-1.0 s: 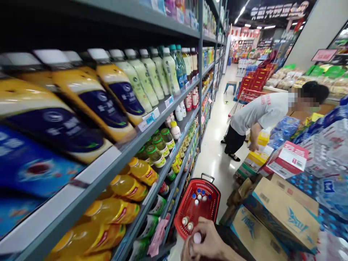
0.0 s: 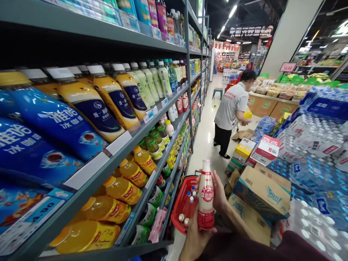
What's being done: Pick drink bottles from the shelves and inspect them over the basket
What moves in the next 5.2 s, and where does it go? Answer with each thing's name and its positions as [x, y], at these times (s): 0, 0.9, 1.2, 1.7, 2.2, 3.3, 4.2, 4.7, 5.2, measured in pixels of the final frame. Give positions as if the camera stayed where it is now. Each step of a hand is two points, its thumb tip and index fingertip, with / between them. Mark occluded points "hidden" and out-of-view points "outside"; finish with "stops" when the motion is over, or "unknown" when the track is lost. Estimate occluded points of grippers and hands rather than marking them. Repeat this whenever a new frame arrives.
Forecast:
white drink bottle with red label: [206, 196] [217, 195] [215, 195] [215, 196] [215, 194] [212, 199] [212, 200] stops
left hand: [215, 229]/[202, 202] [212, 224]/[204, 204] [210, 221]/[201, 204] [210, 222]/[202, 210] [206, 222]/[208, 220] [212, 228]/[199, 213] [197, 225]/[201, 211] [196, 225]/[199, 211] [200, 230]/[200, 211]
right hand: [213, 171]/[201, 172] [231, 167]/[226, 169] [230, 167]/[224, 169] [227, 167]/[218, 166] [225, 167]/[213, 166] [223, 167]/[211, 167] [219, 169]/[211, 169] stops

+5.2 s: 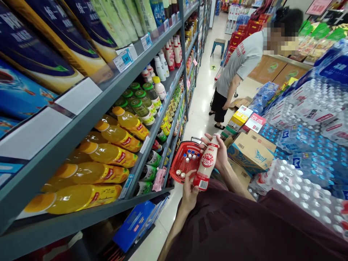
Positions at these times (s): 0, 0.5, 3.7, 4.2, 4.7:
white drink bottle with red label: [207, 164] [206, 163] [171, 54] stops
left hand: [196, 187]/[195, 172] [206, 187]/[190, 173] unknown
right hand: [215, 135]/[207, 135] [214, 135]/[203, 135] [167, 57]/[169, 52] [169, 57]/[169, 52] [183, 78]/[184, 77]

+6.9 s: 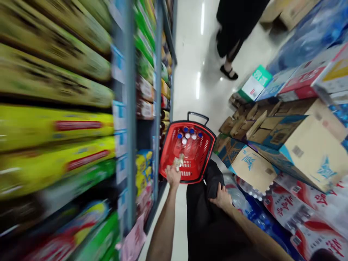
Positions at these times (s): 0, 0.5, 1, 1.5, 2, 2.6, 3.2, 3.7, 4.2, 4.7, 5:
pale green milk tea bottle: [178, 162] outside hidden hidden hidden hidden hidden hidden hidden hidden hidden
left hand: [177, 170]/[178, 169] outside unknown
right hand: [212, 200]/[218, 183] [200, 251]/[189, 225] unknown

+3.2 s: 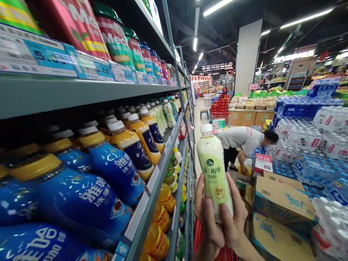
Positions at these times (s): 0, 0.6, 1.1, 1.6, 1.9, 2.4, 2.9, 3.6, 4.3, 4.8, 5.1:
pale green milk tea bottle: [214, 174] [211, 177] [213, 177] [213, 179] [217, 181] [204, 199] [201, 189] [197, 210] [197, 209] [199, 206] [199, 202]
left hand: [208, 200]/[201, 180] [204, 203]/[198, 184] [206, 203]/[198, 185] [202, 206]/[203, 187] [203, 210]/[203, 182] [195, 195]/[187, 168] [200, 186]/[178, 169] [178, 193]/[174, 171] [179, 188]/[181, 173] [182, 185]/[182, 171] [187, 183]/[185, 172]
right hand: [227, 203]/[229, 177] [219, 204]/[224, 179] [217, 207]/[226, 181] [211, 216]/[226, 187] [222, 218]/[227, 192] [222, 207]/[210, 198] [200, 223]/[210, 190] [209, 251]/[199, 220] [204, 249]/[200, 216] [204, 242]/[204, 212] [197, 247]/[209, 199]

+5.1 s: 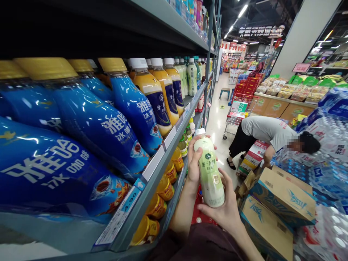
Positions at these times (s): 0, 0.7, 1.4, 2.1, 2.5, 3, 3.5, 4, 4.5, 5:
pale green milk tea bottle: [209, 169] [210, 169] [208, 176] [205, 176] [205, 175] [205, 173] [208, 173] [210, 180] [203, 177] [198, 172]
left hand: [201, 148]/[200, 138] [203, 148]/[202, 138] [192, 145]/[201, 141] [192, 145]/[200, 141] [193, 144]/[200, 141] [194, 144]/[201, 142] [198, 146]/[205, 143] [200, 149]/[208, 149] [198, 148]/[208, 151] [190, 146]/[199, 148]
right hand: [199, 203]/[218, 169] [202, 198]/[218, 171] [214, 214]/[211, 176] [207, 215]/[208, 176] [206, 213]/[208, 175] [204, 205]/[205, 176] [211, 196]/[213, 176] [219, 193]/[203, 183] [205, 195]/[195, 182] [199, 190]/[191, 176]

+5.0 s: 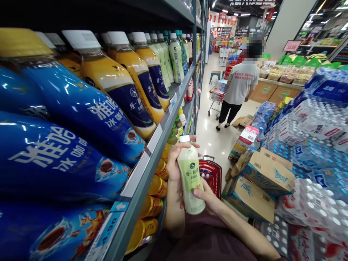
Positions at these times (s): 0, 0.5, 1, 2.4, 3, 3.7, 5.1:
pale green milk tea bottle: [191, 175] [189, 172] [188, 168] [171, 58] [169, 66] [169, 66] hidden
left hand: [179, 149]/[190, 150] [179, 145]/[189, 146] [186, 144]/[194, 141] [197, 165]/[202, 154] [201, 169]/[206, 157] [201, 166]/[205, 155] [244, 169]/[242, 168]
right hand: [193, 194]/[185, 176] [191, 187]/[183, 176] [187, 172]/[179, 170] [165, 63]/[172, 67] [167, 73]/[171, 67] [169, 77]/[173, 64] unknown

